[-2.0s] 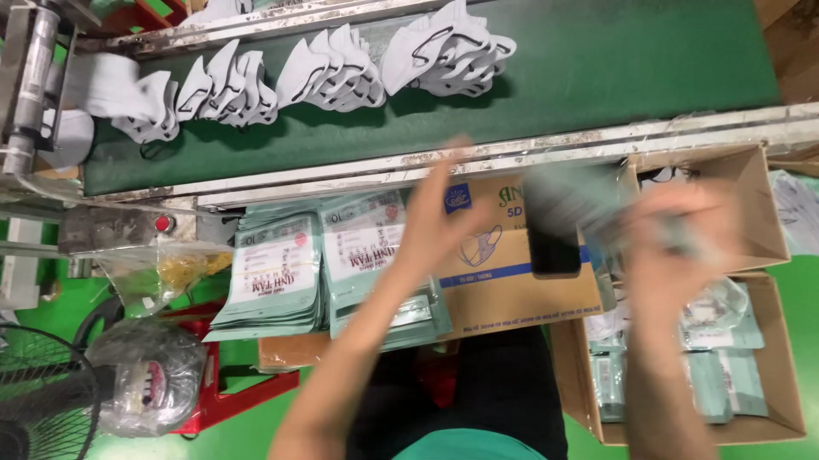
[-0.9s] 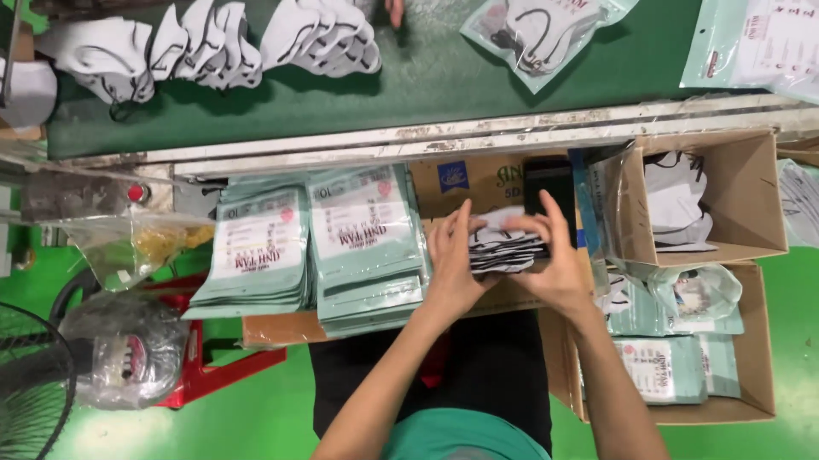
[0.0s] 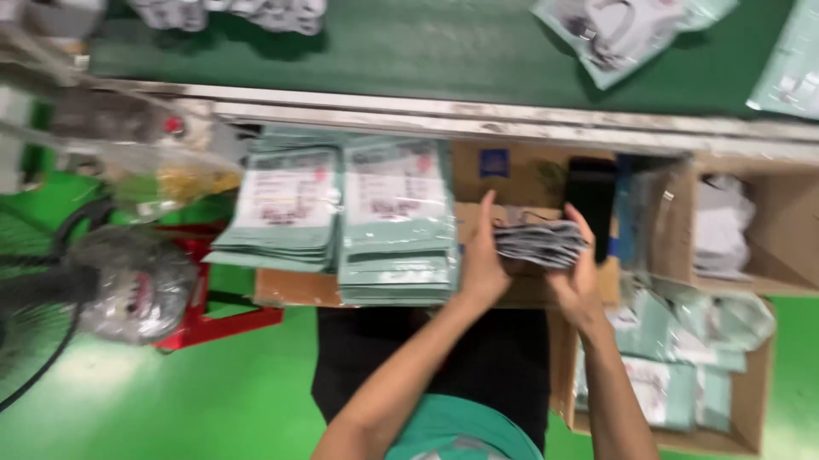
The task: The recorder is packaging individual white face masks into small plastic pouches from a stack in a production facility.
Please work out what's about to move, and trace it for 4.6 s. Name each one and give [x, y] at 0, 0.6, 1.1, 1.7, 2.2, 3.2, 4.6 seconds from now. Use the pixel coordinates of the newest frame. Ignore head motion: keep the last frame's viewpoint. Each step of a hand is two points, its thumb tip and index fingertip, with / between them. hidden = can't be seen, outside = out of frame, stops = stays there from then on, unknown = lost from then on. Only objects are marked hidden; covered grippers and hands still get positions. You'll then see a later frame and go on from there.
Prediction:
stack of white face masks: [539, 243] [481, 236] [447, 252] [480, 239] [458, 211] [512, 307] hidden
mint green plastic pouch: [397, 194] [398, 179] [404, 191] [463, 191] [386, 160] [487, 281] [798, 6]
stack of white face masks: [275, 13] [275, 13] [275, 13] [275, 13] [275, 13] [275, 13] [533, 165]
left hand: [529, 256]/[493, 189] [396, 236]/[399, 230] [411, 229]/[413, 218] [453, 253]/[449, 234] [422, 219]/[407, 206] [447, 249]/[449, 245] [522, 179]/[558, 170]
right hand: [539, 257]/[574, 207] [514, 225]/[511, 219] [467, 236]/[465, 203] [500, 233]/[508, 223] [480, 255]/[478, 234] [574, 239]/[571, 235] [549, 185]/[579, 119]

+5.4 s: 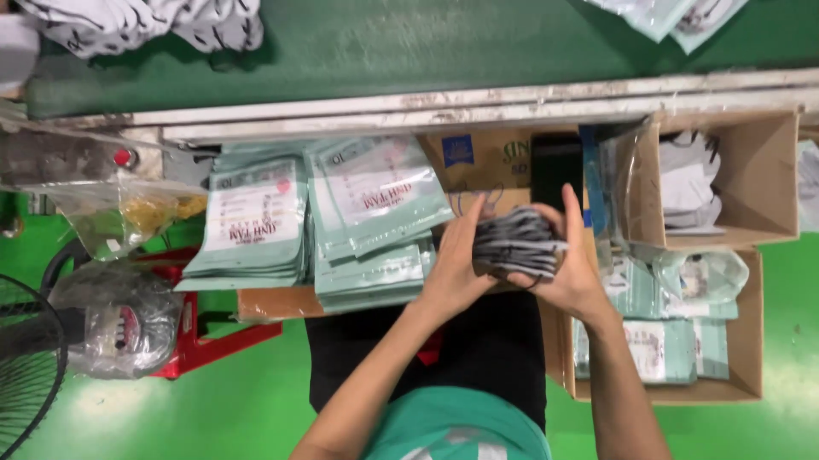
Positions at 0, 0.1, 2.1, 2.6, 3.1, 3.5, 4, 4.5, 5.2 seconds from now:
stack of white face masks: [517, 243] [512, 250] [415, 228] [435, 149] [443, 287] [487, 332] [456, 296] [486, 162] outside
mint green plastic pouch: [377, 192] [377, 192] [364, 208] [452, 152] [440, 275] [488, 312] [461, 279] [495, 143] outside
stack of white face masks: [100, 26] [100, 26] [100, 26] [100, 26] [100, 26] [100, 26] [100, 26] [100, 26] [524, 217]
left hand: [505, 278]/[480, 197] [504, 281]/[481, 197] [395, 244]/[389, 244] unknown
right hand: [502, 282]/[562, 191] [499, 288]/[555, 197] [437, 221]/[473, 183] [450, 234]/[450, 215] [520, 278]/[563, 231] [545, 241]/[542, 250] [501, 248]/[504, 251] [564, 138]/[560, 144] [519, 223]/[525, 173]

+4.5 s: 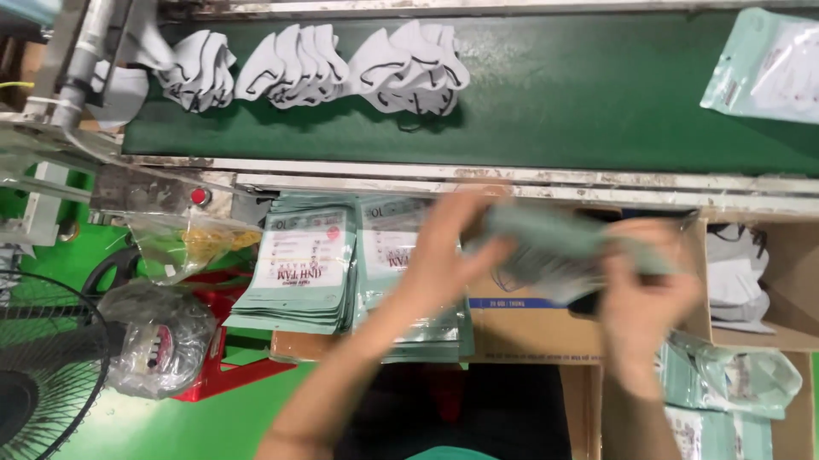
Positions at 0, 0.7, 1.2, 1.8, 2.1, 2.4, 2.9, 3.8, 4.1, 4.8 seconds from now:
stack of white face masks: [544, 262] [679, 117] stops
mint green plastic pouch: [557, 249] [671, 141] stops
stack of white face masks: [409, 70] [567, 304] [537, 294] [551, 295] [496, 296] [449, 297] [454, 300] [425, 276] [434, 295] [464, 357]
mint green plastic pouch: [399, 245] [399, 245] [399, 245] [399, 245] [394, 248] [396, 256] [410, 248] [446, 272] [469, 326] [471, 341]
left hand: [506, 242]/[497, 196] [556, 322]/[603, 305] [532, 332]/[507, 255] [505, 324]/[505, 292] [402, 300]/[407, 291] [416, 298]/[422, 283] [438, 328]/[440, 315] [498, 415]/[491, 402] [439, 353]/[436, 336] [434, 336]/[434, 328]
right hand: [614, 242]/[609, 246] [559, 310]/[571, 266] [519, 322]/[574, 258] [566, 307]/[577, 283] [515, 293]/[516, 267] [464, 297]/[476, 265] [471, 298]/[485, 282] [485, 319]/[478, 305] [514, 329]/[511, 316] [506, 319]/[510, 323]

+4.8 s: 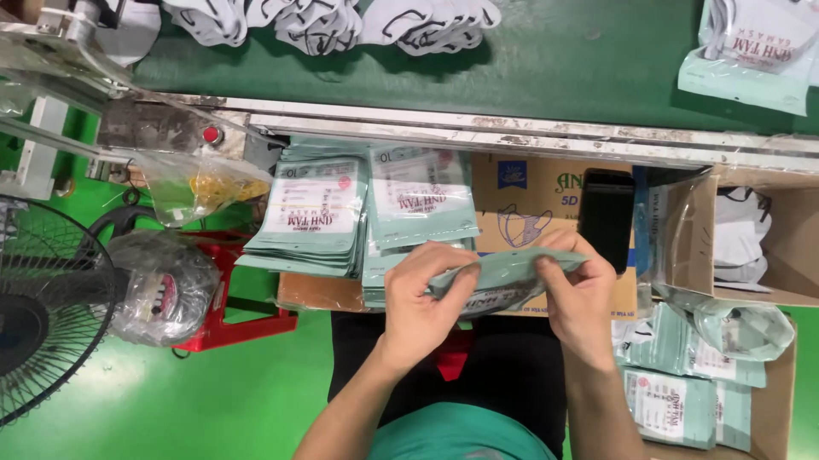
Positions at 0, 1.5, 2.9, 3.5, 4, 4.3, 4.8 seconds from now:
mint green plastic pouch: [505, 280] [723, 78] hidden hidden hidden hidden hidden
stack of white face masks: [430, 26] [567, 268] [458, 254] [489, 249] [472, 253] [468, 265] [489, 257]
mint green plastic pouch: [421, 194] [421, 194] [421, 194] [421, 194] [425, 190] [424, 208] [494, 191]
left hand: [472, 270]/[473, 261] [552, 305]/[532, 218] [437, 239]/[438, 232] [418, 256]/[418, 254] [425, 242]/[429, 235] [437, 252]/[444, 235] [434, 258]/[393, 218]
right hand: [539, 260]/[543, 264] [547, 294]/[583, 230] [490, 240]/[477, 232] [531, 236]/[508, 230] [511, 238]/[494, 231] [489, 245]/[490, 231] [522, 250]/[528, 238]

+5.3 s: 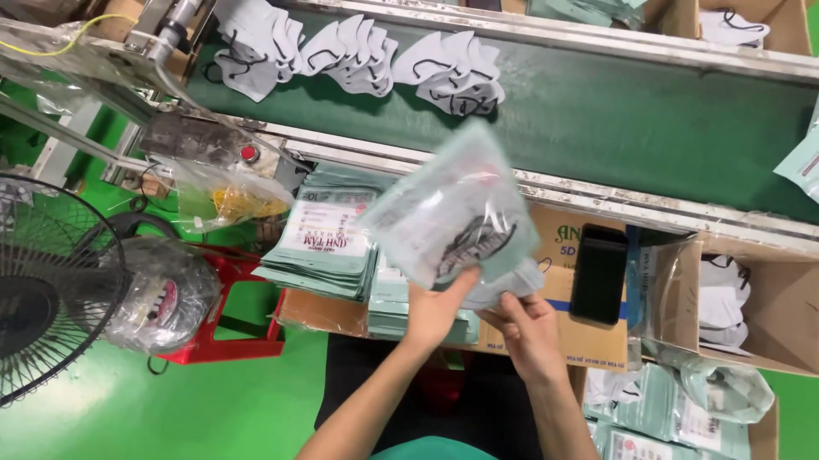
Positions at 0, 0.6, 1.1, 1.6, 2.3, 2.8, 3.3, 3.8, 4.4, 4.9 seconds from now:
stack of white face masks: [484, 253] [499, 239] [537, 338] [520, 353] hidden hidden hidden hidden hidden hidden
mint green plastic pouch: [450, 211] [506, 235] [556, 318] [534, 334] [551, 312] [554, 320] [557, 328] [760, 161] stops
stack of white face masks: [448, 72] [448, 72] [448, 72] [448, 72] [448, 72] [448, 72] [448, 72] [556, 107] [591, 290] [559, 303]
left hand: [475, 272]/[474, 256] [527, 369]/[535, 352] [506, 314]/[513, 294] [504, 319]/[501, 301] unknown
right hand: [505, 296]/[499, 279] [547, 282]/[547, 268] [618, 308]/[633, 297] [581, 299]/[582, 305] [589, 318]/[595, 304] unknown

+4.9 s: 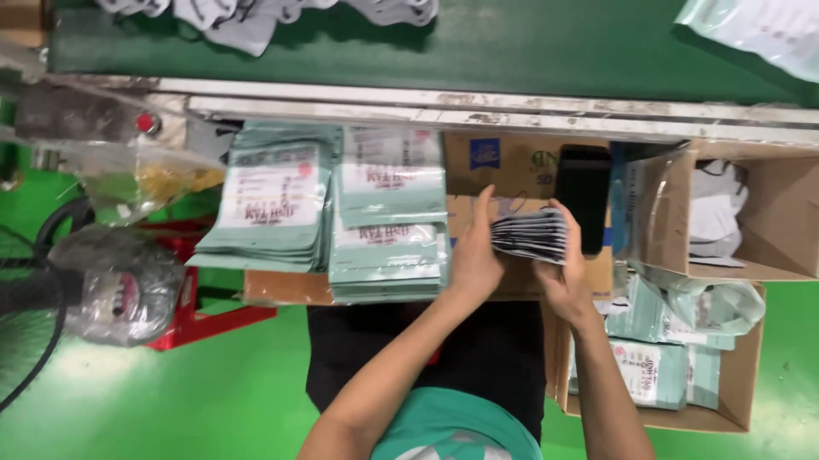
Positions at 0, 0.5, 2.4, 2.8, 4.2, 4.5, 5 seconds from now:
stack of white face masks: [530, 235] [493, 208] hidden hidden hidden hidden [465, 230]
mint green plastic pouch: [392, 174] [378, 180] hidden [443, 149] [455, 197] [458, 205] [529, 231]
left hand: [509, 251]/[490, 185] [382, 225]/[385, 216] [431, 153]/[427, 150] [440, 188]/[449, 172] [442, 178]/[453, 176] [431, 186]/[439, 191] [491, 228]/[491, 182]
right hand: [534, 254]/[558, 203] [505, 205]/[490, 192] [435, 191]/[433, 189] [441, 196]/[450, 176] [512, 235]/[514, 227] [506, 244]/[510, 223] [588, 230]/[586, 220]

